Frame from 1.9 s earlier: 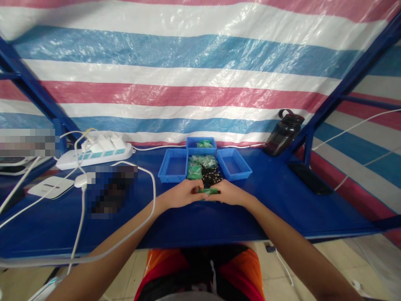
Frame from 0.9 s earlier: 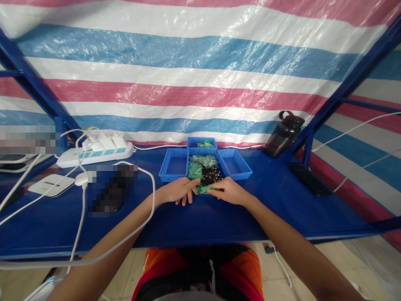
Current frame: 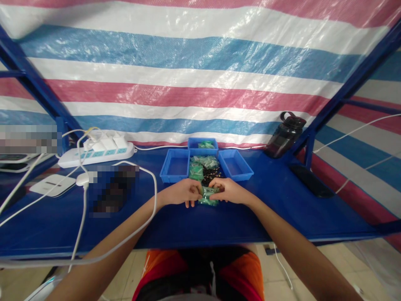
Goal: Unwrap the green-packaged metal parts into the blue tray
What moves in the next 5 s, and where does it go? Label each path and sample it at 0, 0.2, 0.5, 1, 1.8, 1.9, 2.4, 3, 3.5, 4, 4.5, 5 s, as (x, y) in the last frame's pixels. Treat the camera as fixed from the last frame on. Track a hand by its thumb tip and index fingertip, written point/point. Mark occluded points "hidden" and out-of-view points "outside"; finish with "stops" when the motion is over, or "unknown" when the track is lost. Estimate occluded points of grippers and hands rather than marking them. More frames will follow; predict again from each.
small green plastic packet: (209, 196) (208, 194) (209, 193) (209, 183) (205, 180) (205, 179) (208, 184) (207, 181) (208, 182) (210, 178) (208, 178) (212, 182)
left hand: (206, 199)/(201, 198) (206, 202)/(203, 200) (206, 199)/(200, 199) (206, 188)/(198, 192) (205, 187)/(203, 191) (203, 187)/(200, 192) (204, 189)/(197, 193) (208, 188)/(205, 192) (204, 185)/(200, 191) (202, 180)/(206, 178) (204, 181)/(202, 169) (209, 189)/(214, 187)
right hand: (210, 199)/(209, 190) (209, 199)/(210, 191) (211, 202)/(217, 197) (213, 191)/(218, 189) (211, 192)/(210, 188) (213, 188)/(212, 182) (213, 190)/(220, 192) (209, 194)/(208, 192) (213, 184)/(218, 188) (219, 179)/(219, 179) (215, 183)/(215, 184) (209, 191)/(208, 190)

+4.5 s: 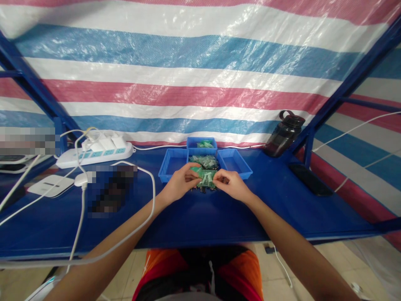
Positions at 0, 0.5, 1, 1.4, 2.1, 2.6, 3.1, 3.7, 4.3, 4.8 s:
small green plastic packet: (206, 177) (210, 181) (206, 182) (207, 174) (211, 175) (213, 178) (210, 172) (202, 144) stops
small green plastic packet: hidden hidden hidden hidden hidden hidden hidden hidden (206, 160) (211, 174)
left hand: (202, 181)/(201, 169) (208, 189)/(213, 186) (202, 180)/(201, 181) (201, 174)/(201, 177) (203, 180)/(206, 177) (208, 187)/(214, 182) (201, 177)/(200, 182) (198, 184)/(197, 188) (198, 186)/(195, 191) (205, 185)/(204, 189)
right hand: (213, 182)/(214, 183) (208, 190)/(206, 189) (210, 185)/(213, 186) (217, 178)/(213, 177) (211, 184)/(206, 182) (210, 184)/(205, 181) (215, 177)/(218, 178) (204, 146)/(205, 146) (208, 162)/(208, 158) (213, 168)/(211, 165)

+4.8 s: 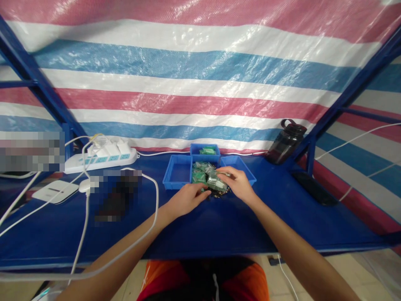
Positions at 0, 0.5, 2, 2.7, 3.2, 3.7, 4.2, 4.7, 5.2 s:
small green plastic packet: (216, 182) (209, 190) (209, 198) (210, 199) (209, 199) (210, 199) (213, 201) stops
left hand: (210, 193)/(208, 197) (207, 186)/(205, 198) (207, 202)/(205, 200) (206, 203)/(202, 203) (206, 203)/(204, 202) (208, 201)/(205, 202) (206, 200)/(206, 202) (208, 199)/(208, 200) (207, 197)/(210, 197)
right hand: (218, 175)/(215, 172) (215, 188)/(216, 187) (213, 199)/(213, 198) (212, 199)/(211, 198) (212, 201)/(210, 200) (214, 201)/(210, 198) (214, 201)/(211, 201) (217, 199)/(213, 199) (217, 195)/(217, 194)

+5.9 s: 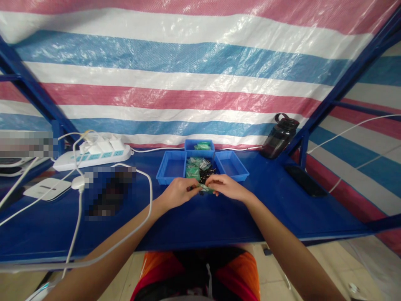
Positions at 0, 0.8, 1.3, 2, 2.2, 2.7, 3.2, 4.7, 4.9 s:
small green plastic packet: (206, 189) (204, 186) (205, 185) (204, 181) (204, 181) (206, 182) (205, 184) (204, 193) (208, 187)
left hand: (200, 189)/(197, 192) (201, 182)/(193, 196) (198, 184)/(201, 179) (200, 185)/(196, 191) (200, 183)/(197, 189) (196, 185)/(203, 179) (198, 184)/(201, 182) (206, 199)/(205, 200) (206, 197)/(210, 197)
right hand: (209, 186)/(206, 188) (209, 181)/(208, 182) (209, 180)/(210, 175) (209, 181)/(214, 190) (209, 181)/(217, 190) (209, 180)/(214, 189) (210, 182)/(206, 176) (206, 193)/(210, 199) (206, 192)/(206, 196)

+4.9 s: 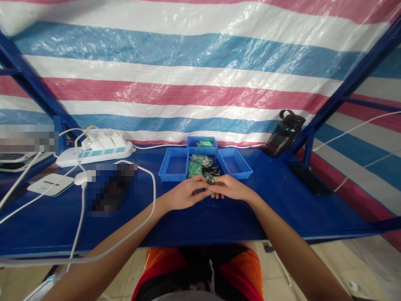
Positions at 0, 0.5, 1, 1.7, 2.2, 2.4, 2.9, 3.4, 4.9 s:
small green plastic packet: (211, 184) (208, 185) (207, 182) (207, 181) (207, 183) (207, 184) (207, 183) (207, 180) (204, 171)
left hand: (209, 194)/(213, 194) (204, 185)/(207, 167) (205, 187)/(209, 181) (203, 181)/(208, 174) (204, 182)/(211, 178) (204, 182)/(210, 183) (203, 182)/(207, 178) (202, 180)/(202, 183) (200, 177)/(198, 159)
right hand: (209, 189)/(209, 193) (209, 188)/(212, 193) (210, 184)/(213, 188) (211, 182)/(207, 171) (213, 182)/(212, 183) (213, 181)/(213, 183) (213, 178)/(213, 182) (217, 181)/(210, 178) (213, 181)/(210, 166)

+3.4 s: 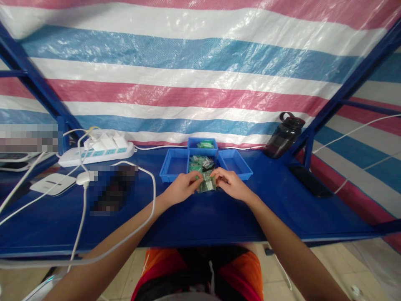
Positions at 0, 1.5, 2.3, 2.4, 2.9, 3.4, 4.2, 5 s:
small green plastic packet: (207, 181) (205, 172) (207, 181) (207, 184) (206, 195) (212, 192) (207, 187) (208, 157)
left hand: (203, 181)/(203, 184) (201, 178)/(199, 160) (202, 182)/(203, 183) (204, 185)/(200, 191) (208, 197)/(200, 205) (212, 198)/(210, 200) (206, 180)/(204, 183) (200, 183)/(203, 183)
right hand: (218, 182)/(211, 179) (213, 182)/(211, 167) (213, 183)/(209, 182) (212, 185)/(211, 187) (208, 196)/(214, 189) (208, 200)/(206, 198) (210, 184)/(213, 187) (217, 162)/(208, 160)

